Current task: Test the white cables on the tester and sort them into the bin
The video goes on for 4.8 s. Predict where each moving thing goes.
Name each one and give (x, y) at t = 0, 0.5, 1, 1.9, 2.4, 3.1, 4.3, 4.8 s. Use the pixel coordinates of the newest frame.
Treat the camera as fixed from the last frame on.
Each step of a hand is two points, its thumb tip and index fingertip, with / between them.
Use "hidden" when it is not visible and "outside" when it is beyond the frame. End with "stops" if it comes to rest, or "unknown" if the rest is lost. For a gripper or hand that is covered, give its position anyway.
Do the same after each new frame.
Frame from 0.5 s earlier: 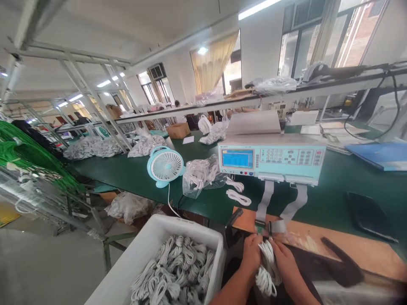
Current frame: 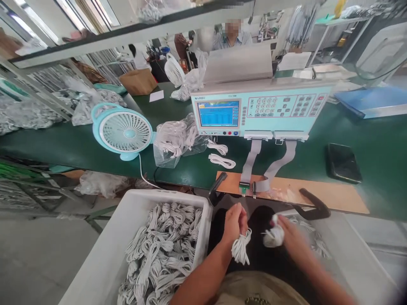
coiled white cable: (241, 247) (266, 249) (258, 246) (257, 224) (255, 216) (256, 218) hidden (252, 218)
left hand: (239, 204)/(243, 216) (249, 219)/(254, 221) (259, 238)/(259, 237) (251, 217)/(250, 221) (248, 217)/(250, 209) (246, 202)/(247, 213) (167, 252)/(167, 244) (142, 229)/(144, 234)
right hand: (275, 219)/(278, 230) (262, 234)/(253, 233) (267, 250)/(259, 243) (259, 214)/(259, 222) (254, 204)/(251, 208) (253, 202)/(251, 205) unknown

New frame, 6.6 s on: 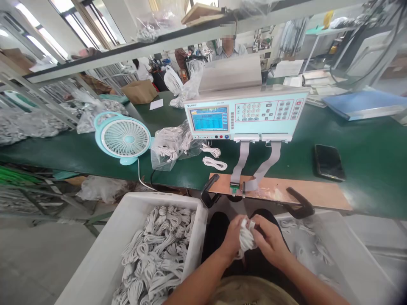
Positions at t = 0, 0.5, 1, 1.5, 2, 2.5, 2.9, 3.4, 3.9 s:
coiled white cable: (247, 235) (242, 216) (244, 213) (244, 213) (243, 213) (242, 214) (280, 230) hidden hidden
coiled white cable: (240, 250) (228, 233) (226, 225) (230, 220) (231, 222) (232, 220) (234, 240) (244, 237) (244, 221)
left hand: (248, 216)/(247, 225) (241, 204)/(241, 208) (235, 201)/(236, 211) (235, 198)/(235, 208) (236, 195)/(236, 205) (237, 194)/(233, 204) (232, 202)/(237, 209) (244, 208)/(243, 215) (242, 208)/(244, 214)
right hand: (253, 229)/(251, 235) (244, 204)/(242, 208) (242, 200)/(242, 205) (242, 199)/(242, 202) (242, 200)/(241, 202) (241, 200)/(243, 203) (275, 216)/(279, 224) (249, 232)/(248, 237) (243, 204)/(242, 210)

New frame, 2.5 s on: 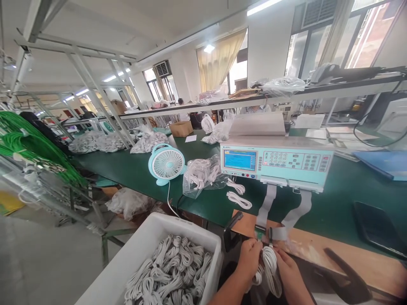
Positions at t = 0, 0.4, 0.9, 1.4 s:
coiled white cable: (271, 269) outside hidden hidden
coiled white cable: (258, 274) (262, 302) (276, 301) (274, 279)
left hand: (264, 241)/(259, 253) (260, 249)/(264, 260) (275, 259)/(273, 268) (271, 259)/(273, 269)
right hand: (270, 249)/(271, 254) (314, 283)/(320, 298) (281, 295)/(280, 304) (271, 255)/(270, 264)

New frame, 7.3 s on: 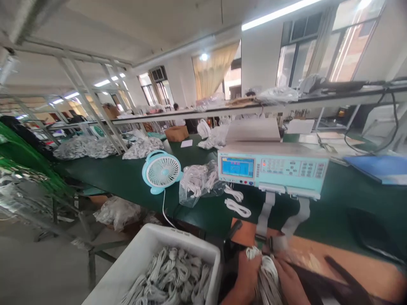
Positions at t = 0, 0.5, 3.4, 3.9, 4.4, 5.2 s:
coiled white cable: (270, 275) (268, 296) (269, 280) (263, 264) (237, 200) (237, 200)
coiled white cable: hidden hidden hidden (244, 297) (251, 297) outside
coiled white cable: hidden (253, 260) (253, 258) (233, 269) (227, 268) (258, 302)
right hand: (272, 265)/(272, 269) (272, 266)/(274, 281) (270, 257)/(271, 267) (253, 232)/(257, 245) (260, 278)/(249, 277) outside

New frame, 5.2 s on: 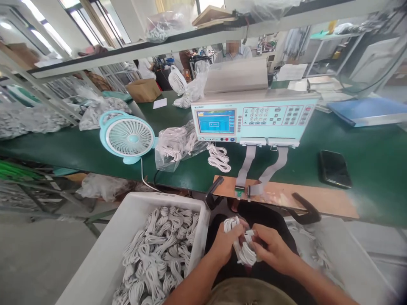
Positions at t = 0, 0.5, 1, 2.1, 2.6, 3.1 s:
coiled white cable: (248, 249) (255, 255) (250, 266) (249, 217) stops
coiled white cable: (233, 234) (236, 244) (240, 243) (234, 217) (234, 215) (233, 213)
left hand: (245, 226)/(246, 227) (249, 239)/(249, 235) (253, 251)/(254, 247) (243, 208)/(239, 211) unknown
right hand: (252, 239)/(259, 246) (250, 239)/(258, 237) unknown

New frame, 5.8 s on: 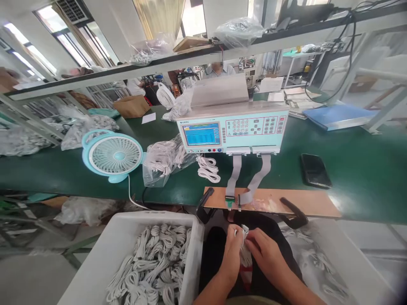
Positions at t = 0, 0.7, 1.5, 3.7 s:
coiled white cable: (245, 246) (239, 226) (240, 227) (236, 227)
right hand: (246, 241)/(243, 242) (237, 214)/(235, 219) (236, 210)/(236, 217) (236, 213)/(235, 215)

